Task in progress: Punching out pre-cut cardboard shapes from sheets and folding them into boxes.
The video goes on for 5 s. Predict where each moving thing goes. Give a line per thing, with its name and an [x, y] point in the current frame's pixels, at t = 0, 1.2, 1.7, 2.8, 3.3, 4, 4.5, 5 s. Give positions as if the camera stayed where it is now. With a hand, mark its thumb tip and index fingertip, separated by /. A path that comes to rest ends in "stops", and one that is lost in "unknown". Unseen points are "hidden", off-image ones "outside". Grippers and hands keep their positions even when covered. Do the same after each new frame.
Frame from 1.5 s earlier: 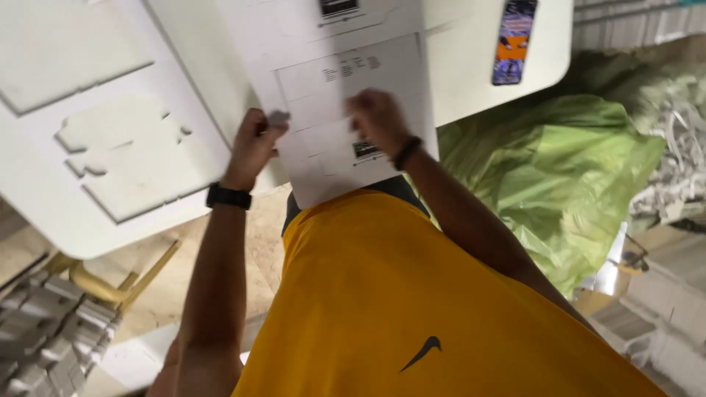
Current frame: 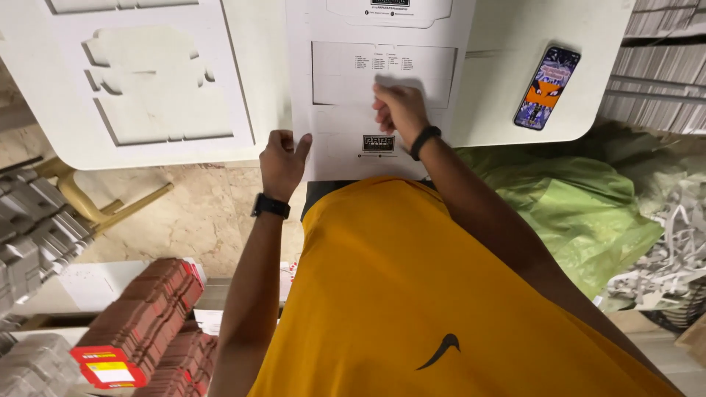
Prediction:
white die-cut cardboard sheet: [383, 61] [379, 87] [379, 83] [385, 72] [386, 71] [379, 69] [379, 81] [380, 85]
white cardboard box blank with black logo: [382, 99] [380, 96] [382, 99] [389, 103] [388, 104] [385, 114] stops
left hand: [308, 137]/[292, 140] [370, 157]/[374, 181] [329, 161]/[327, 165] [339, 138]/[322, 152] [324, 125]/[305, 123] [329, 138]/[310, 135] [330, 149]/[308, 131] [364, 163]/[344, 158]
right hand: [374, 87]/[375, 108] [387, 134]/[352, 88] [371, 160]/[356, 87] [348, 145]/[369, 148] [353, 145]/[362, 154] [335, 112]/[346, 137] [338, 138]/[354, 159] [341, 143]/[358, 157]

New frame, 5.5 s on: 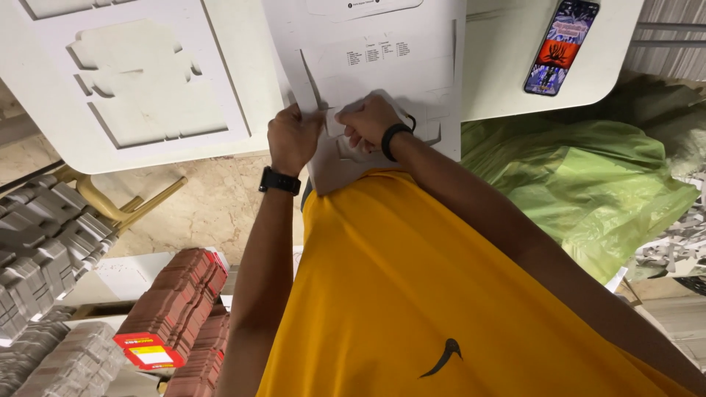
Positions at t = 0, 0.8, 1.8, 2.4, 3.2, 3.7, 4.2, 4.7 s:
left hand: [319, 118]/[312, 125] [328, 129]/[303, 126] [335, 122]/[307, 118] [323, 132]/[294, 119] [328, 125]/[291, 108] [326, 124]/[304, 114] [328, 134]/[296, 125] [321, 123]/[289, 116]
right hand: [338, 119]/[344, 135] [339, 131]/[351, 139] [334, 123]/[348, 136] [334, 123]/[346, 135] [334, 126]/[348, 139] [335, 136]/[347, 141] [339, 131]/[347, 142] [333, 136]/[345, 145]

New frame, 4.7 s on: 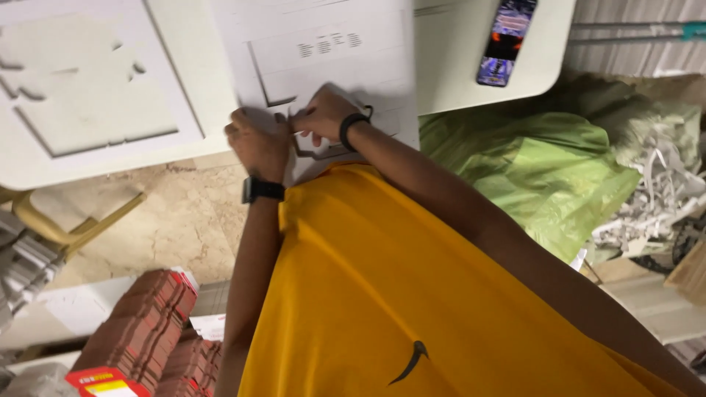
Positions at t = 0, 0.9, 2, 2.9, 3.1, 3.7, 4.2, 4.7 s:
white die-cut cardboard sheet: [325, 55] [323, 31] [328, 52] [325, 52] [325, 52] [321, 50] [314, 33] [326, 44]
white cardboard box blank with black logo: [335, 88] [338, 87] [341, 84] [340, 84] [339, 83] [338, 85] [355, 84] [348, 84]
left hand: [280, 120]/[244, 113] [288, 119]/[262, 114] [278, 122]/[261, 116] [279, 95]/[264, 104] [284, 108]/[272, 111] [276, 93]/[264, 101] [295, 117]/[288, 137] [286, 101]/[268, 104]
right hand: [289, 128]/[303, 137] [277, 83]/[294, 115] [277, 120]/[309, 136] [293, 110]/[305, 122] [302, 112]/[311, 122] [284, 85]/[297, 103] [299, 98]/[315, 98] [293, 83]/[296, 86]

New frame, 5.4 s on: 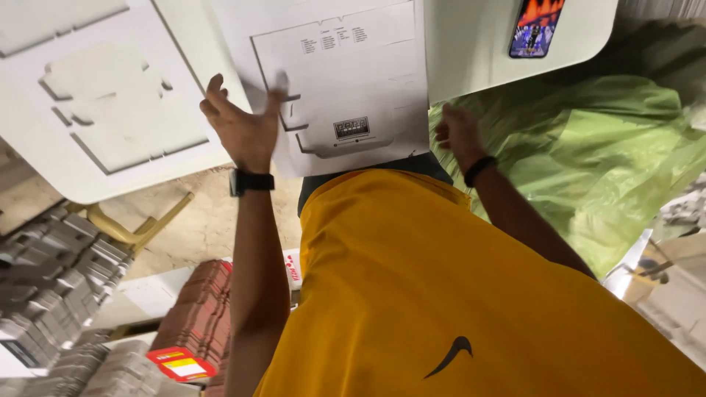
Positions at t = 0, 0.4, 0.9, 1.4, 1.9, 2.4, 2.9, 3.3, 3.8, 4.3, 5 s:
white die-cut cardboard sheet: [329, 55] [329, 35] [334, 13] [332, 18] [331, 20] [323, 10] [319, 4] [312, 11] [320, 13] [321, 6] [318, 13]
white cardboard box blank with black logo: [342, 84] [344, 79] [343, 73] [343, 77] [345, 80] [333, 76] [327, 75] [326, 77] [330, 79] [330, 76] [324, 82]
left hand: [282, 86]/[220, 77] [390, 138]/[384, 39] [401, 129]/[386, 37] [405, 125]/[385, 35] [399, 132]/[385, 36] [395, 61]/outside [403, 58]/outside [393, 61]/outside [402, 51]/[302, 2] [398, 103]/[338, 9] [399, 91]/[354, 14]
right hand: [447, 105]/[441, 118] [413, 128]/[424, 150] [415, 126]/[416, 139] [398, 125]/[397, 122] [409, 96]/[425, 111] [399, 83]/[422, 102] [401, 82]/[424, 102] [400, 83]/[423, 103] [397, 65]/[426, 82] [397, 73]/[422, 97] [397, 84]/[421, 98]

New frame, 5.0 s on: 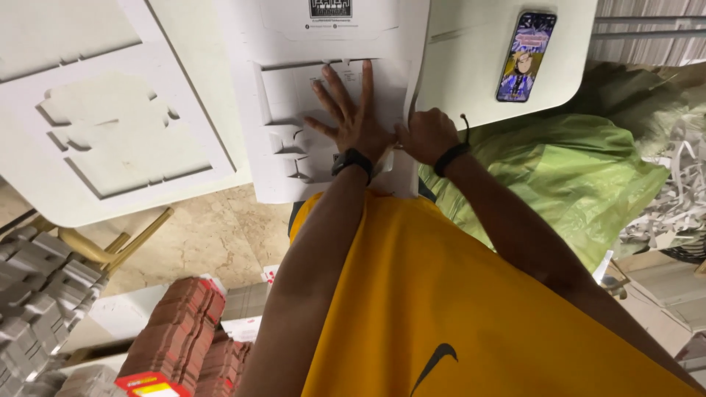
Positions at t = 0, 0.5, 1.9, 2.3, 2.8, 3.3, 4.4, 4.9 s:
white die-cut cardboard sheet: [329, 61] [330, 55] [335, 53] [337, 44] [337, 41] [380, 40] [473, 43] [332, 47]
white cardboard box blank with black logo: [331, 121] [336, 119] [334, 109] [540, 184] outside outside stops
left hand: [400, 131]/[363, 64] [406, 133]/[361, 63] [369, 190]/[358, 168] [362, 193]/[353, 181] [360, 201]/[364, 173] [396, 190]/[397, 165] unknown
right hand: [397, 123]/[418, 136] [395, 114]/[408, 133] [382, 162]/[384, 149] [580, 209]/[590, 192] outside [537, 27]/[523, 36] [476, 143]/[481, 108] [403, 100]/[411, 101]

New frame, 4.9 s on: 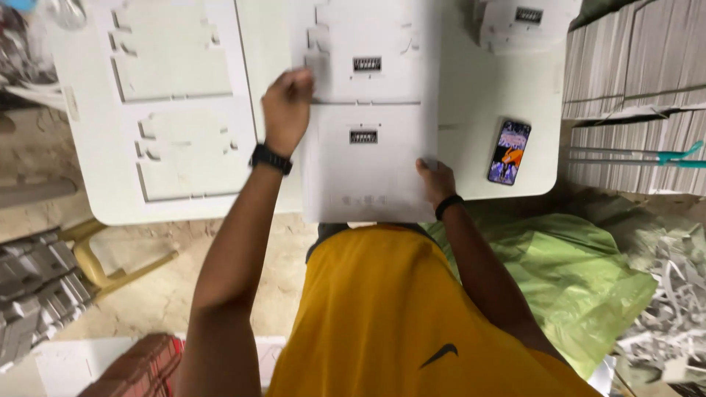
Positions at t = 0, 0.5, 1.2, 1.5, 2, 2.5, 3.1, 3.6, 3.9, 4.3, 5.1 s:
white die-cut cardboard sheet: [370, 107] [355, 114] [350, 114] [350, 117] [355, 118] [355, 121] [348, 124] [351, 126] [347, 123] [346, 120] [352, 133]
left hand: [309, 88]/[307, 85] [314, 223]/[283, 183] [292, 225]/[282, 198] [299, 218]/[285, 190] [293, 196]/[287, 179] [304, 190]/[295, 180] [301, 186]/[291, 184] [296, 189]/[286, 190] [295, 196]/[286, 203] [300, 192]/[293, 210] [291, 221]/[309, 216]
right hand: [415, 160]/[421, 166] [397, 172]/[414, 173] [388, 228]/[404, 196] [395, 230]/[422, 195] [412, 219]/[425, 197] [408, 218]/[424, 198] [293, 198]/[313, 208] [296, 195]/[310, 203] [294, 189]/[310, 198] [301, 191]/[307, 199] [334, 203]/[348, 208]

